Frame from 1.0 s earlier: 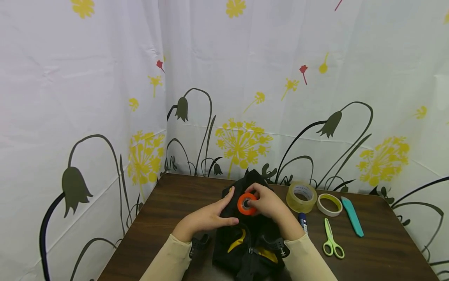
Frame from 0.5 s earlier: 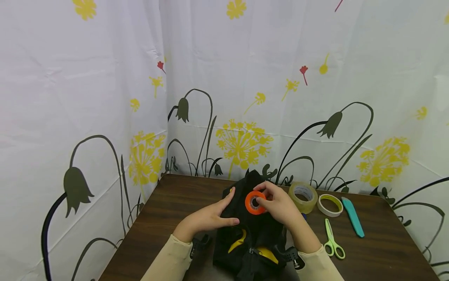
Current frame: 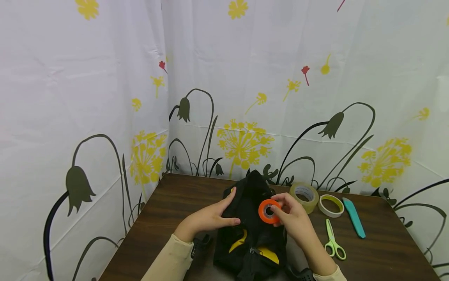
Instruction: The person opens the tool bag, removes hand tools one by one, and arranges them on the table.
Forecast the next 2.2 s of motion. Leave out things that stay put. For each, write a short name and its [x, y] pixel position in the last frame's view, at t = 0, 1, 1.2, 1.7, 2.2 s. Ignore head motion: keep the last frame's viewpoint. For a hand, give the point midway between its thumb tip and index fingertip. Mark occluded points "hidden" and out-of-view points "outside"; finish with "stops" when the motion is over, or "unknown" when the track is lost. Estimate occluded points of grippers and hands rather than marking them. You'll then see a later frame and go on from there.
orange tape roll: [269, 212] [333, 236] [350, 243] [363, 255] hidden
right hand: [260, 201] [326, 225] [343, 233] [356, 248] unknown

